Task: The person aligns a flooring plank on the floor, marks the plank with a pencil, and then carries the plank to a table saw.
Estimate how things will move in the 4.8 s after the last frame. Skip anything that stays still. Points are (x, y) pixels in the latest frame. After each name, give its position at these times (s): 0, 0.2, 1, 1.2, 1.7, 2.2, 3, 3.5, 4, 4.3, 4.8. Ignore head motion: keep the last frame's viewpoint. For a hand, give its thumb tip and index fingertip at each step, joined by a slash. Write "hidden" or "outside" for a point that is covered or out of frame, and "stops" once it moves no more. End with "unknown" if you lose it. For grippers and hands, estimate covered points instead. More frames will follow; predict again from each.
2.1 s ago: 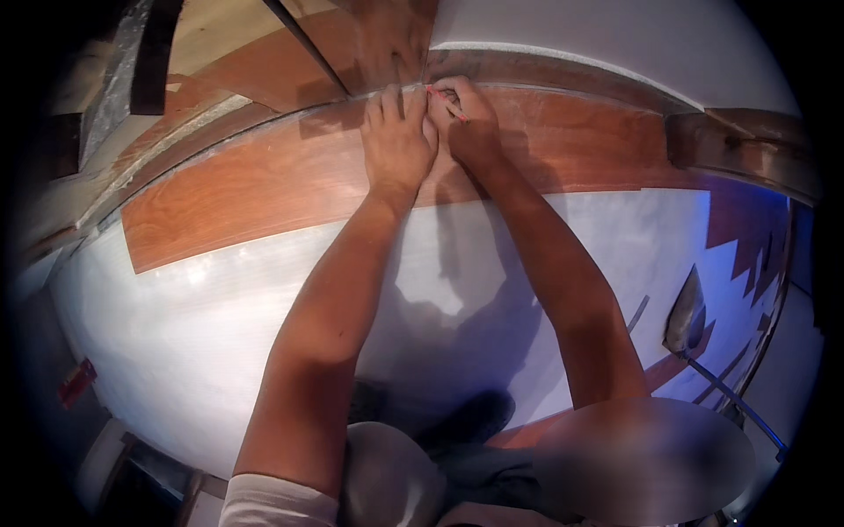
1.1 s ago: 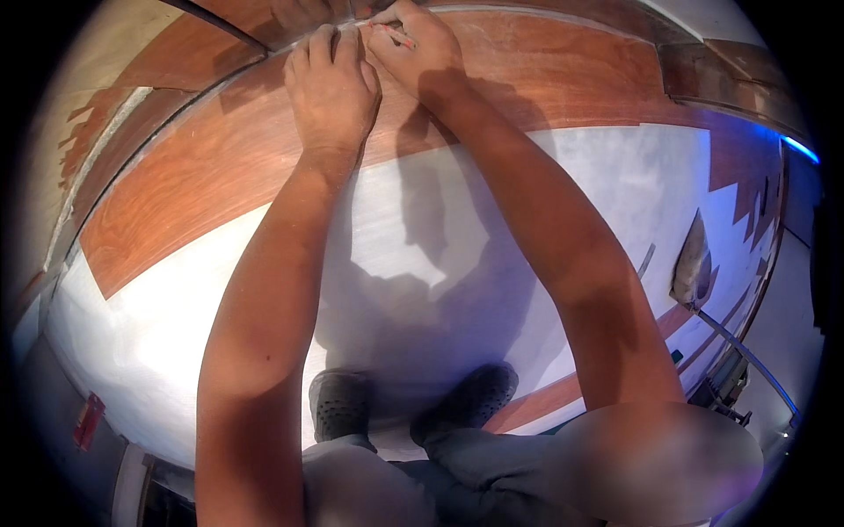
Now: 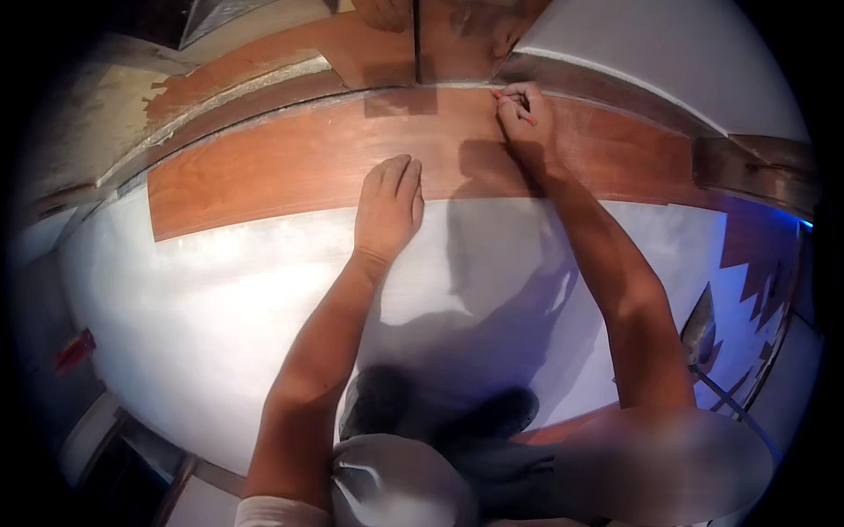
reddish wood flooring plank: (429, 142) (415, 144) (416, 149) (418, 146) (420, 145) (427, 144) (439, 142) (434, 141) (421, 131) (392, 134) (386, 136)
red pencil: (517, 109) (446, 110) (442, 112) (441, 111) (446, 110) (503, 116) (485, 107) (506, 128) (575, 280) (581, 310) (606, 316)
left hand: (417, 189)/(418, 162) (421, 191)/(419, 165) (423, 201)/(421, 192) (423, 200)/(421, 192) (424, 198)/(422, 192) (421, 198)/(419, 189) (413, 196)/(414, 186) (418, 195)/(419, 188) (401, 192)/(401, 189) (220, 211)/(217, 205) (202, 209)/(205, 208)
right hand: (502, 100)/(503, 94) (426, 105)/(435, 98) (423, 111)/(437, 102) (422, 111)/(436, 101) (433, 107)/(447, 100) (489, 101)/(499, 105) (482, 100)/(494, 109) (490, 119)/(498, 118) (572, 289)/(577, 280) (576, 317)/(583, 303) (602, 319)/(603, 296)

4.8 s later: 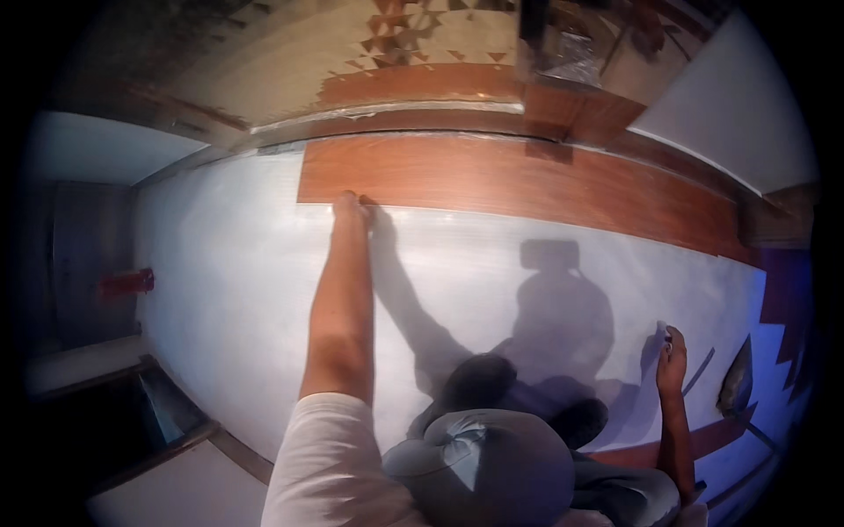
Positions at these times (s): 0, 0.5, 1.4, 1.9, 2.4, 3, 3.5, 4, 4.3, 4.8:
reddish wood flooring plank: (508, 178) (509, 175) (535, 167) (597, 289) hidden hidden hidden hidden hidden hidden
red pencil: (666, 339) (656, 339) (630, 255) hidden hidden hidden hidden hidden hidden hidden
left hand: (334, 194)/(335, 195) (353, 184)/(356, 181) (261, 178)/(276, 168) (151, 275)/(180, 264) (176, 401)/(181, 416) unknown
right hand: (663, 341)/(664, 322) (659, 347)/(658, 332) (648, 225)/(643, 234) (699, 363)/(690, 374) unknown

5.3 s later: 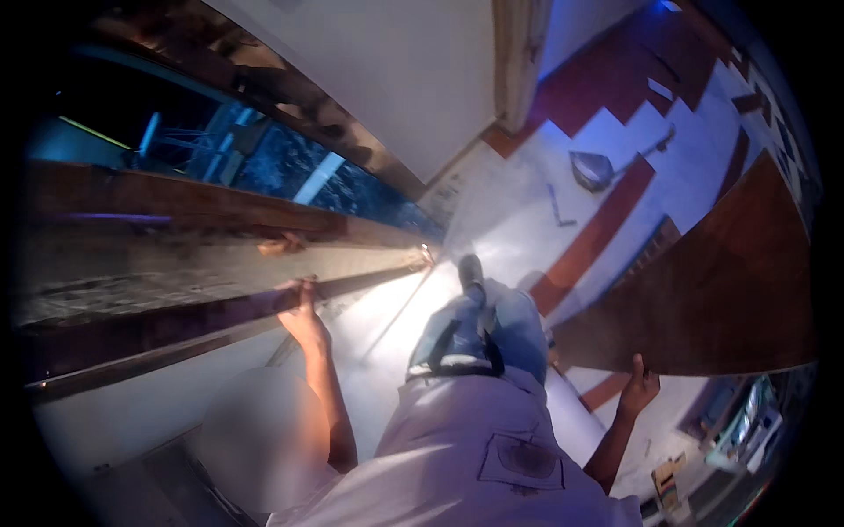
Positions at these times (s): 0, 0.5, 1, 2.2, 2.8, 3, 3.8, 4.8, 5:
reddish wood flooring plank: (679, 306) (672, 235) (659, 212) (649, 232) (641, 232) (656, 239) (661, 313) (441, 370) hidden
gold patterned mirrored door: (165, 277) (193, 278) (223, 307) (229, 318) (231, 311) (225, 313) (225, 258) stops
left hand: (308, 283)/(303, 286) (299, 279)/(295, 280) (301, 268)/(298, 267) (299, 255)/(297, 256) (287, 251)/(278, 254) (280, 247)/(267, 251) (513, 301)/(502, 277) (409, 402)/(414, 414) unknown
right hand: (638, 359)/(641, 357) (631, 314)/(641, 306) (637, 301)/(644, 305) (628, 308)/(634, 318) (618, 298)/(625, 297) (628, 298)/(637, 298) (652, 352)/(650, 356) (534, 351)/(534, 355) (541, 334)/(542, 338)

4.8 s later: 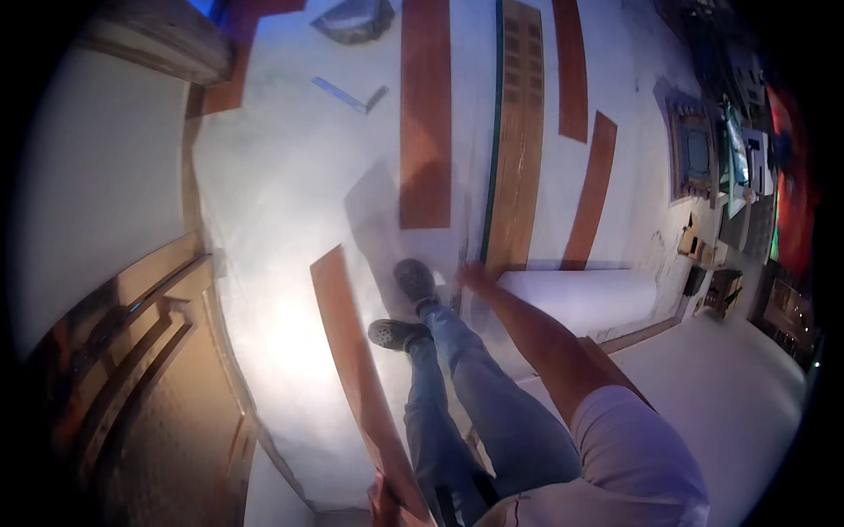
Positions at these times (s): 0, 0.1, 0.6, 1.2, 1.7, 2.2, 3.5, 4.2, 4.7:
reddish wood flooring plank: (369, 402) hidden hidden hidden hidden hidden hidden hidden (384, 421)
reddish wood flooring plank: (425, 105) (425, 105) (425, 105) (430, 135) (431, 171) (396, 236) (251, 328) stops
red pencil: hidden hidden hidden hidden hidden hidden hidden (430, 332) (463, 364)
right hand: (456, 273)/(461, 276) (449, 239)/(455, 241) (427, 201)/(453, 201) (456, 201)/(459, 210) (473, 205)/(463, 205) (443, 226)/(451, 225) (328, 349)/(327, 346) (419, 329)/(428, 334) (436, 494)/(442, 470)

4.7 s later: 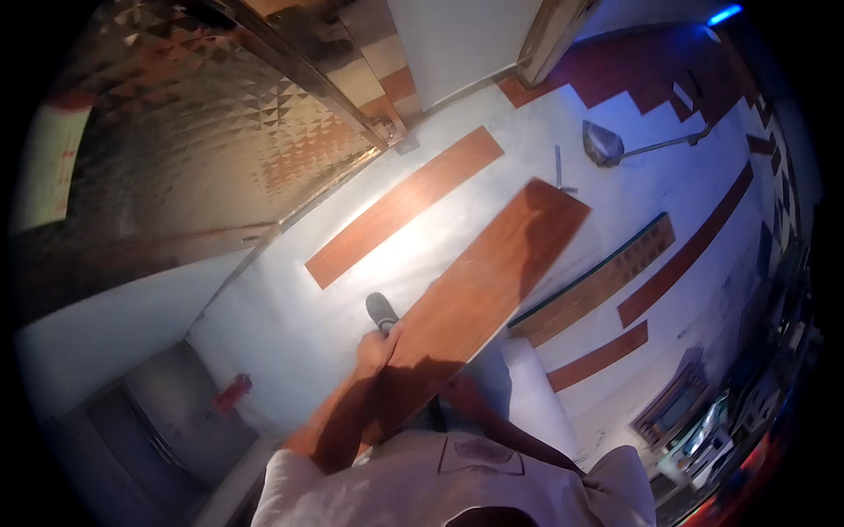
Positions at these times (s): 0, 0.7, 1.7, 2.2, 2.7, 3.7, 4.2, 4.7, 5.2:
reddish wood flooring plank: (455, 316) (632, 276) (743, 276) (739, 217) (704, 143) (524, 78) (445, 88) (363, 151) (275, 177)
red pencil: (514, 330) (629, 354) hidden hidden hidden hidden hidden hidden hidden
gold patterned mirrored door: (178, 138) (178, 138) (157, 161) (158, 221) (205, 354) (223, 455) (222, 462) (204, 413) (173, 399)
left hand: (402, 323)/(391, 343) (389, 242)/(385, 234) (260, 59)/(254, 59) (256, 208)/(250, 208) (282, 419)/(257, 395) outside outside outside outside
right hand: (432, 387)/(439, 381) (662, 316)/(648, 319) (729, 294)/(718, 299) (723, 259)/(714, 260) (691, 255)/(690, 258) (632, 226)/(630, 219) (584, 218)/(596, 211) (477, 243)/(504, 235) (384, 248)/(410, 240)

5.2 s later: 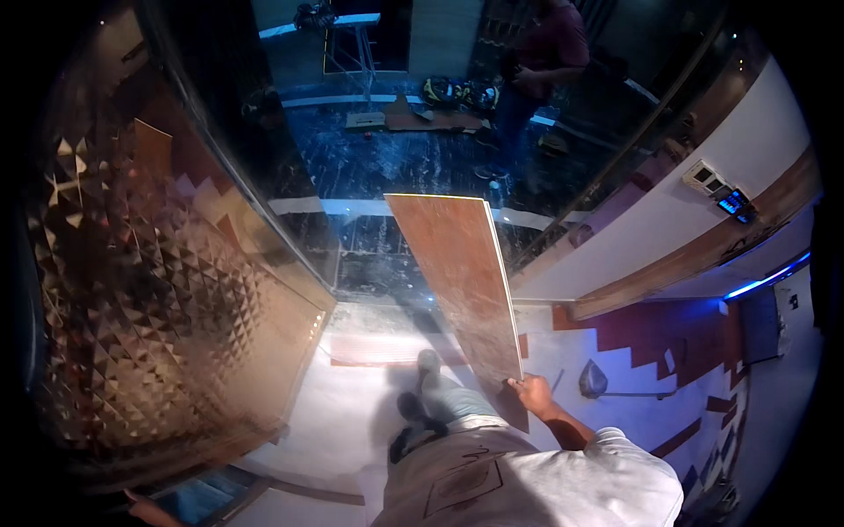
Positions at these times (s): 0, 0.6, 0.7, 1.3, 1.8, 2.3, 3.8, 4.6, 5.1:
reddish wood flooring plank: (468, 290) (462, 205) (468, 198) (475, 104) (454, 51) (466, 32) (593, 70) (595, 134) (596, 142)
red pencil: hidden hidden hidden hidden hidden hidden (591, 133) (612, 170) (613, 177)
gold patterned mirrored door: (165, 316) (159, 334) (163, 348) (273, 288) (631, 166) hidden hidden hidden hidden
left hand: (121, 485)/(129, 499) (156, 481)/(148, 512) (155, 482)/(144, 513) (337, 248)/(334, 252) (403, 114)/(402, 118) (472, 50)/(469, 57) (602, 56)/(599, 57) (582, 119)/(581, 119) (580, 128)/(580, 129)
right hand: (510, 382)/(521, 386) (494, 296)/(501, 308) (492, 280)/(501, 291) (473, 163)/(480, 174) (483, 113)/(486, 121) (514, 87)/(517, 92) (605, 137)/(602, 136) (620, 166)/(619, 167) (620, 171)/(619, 172)

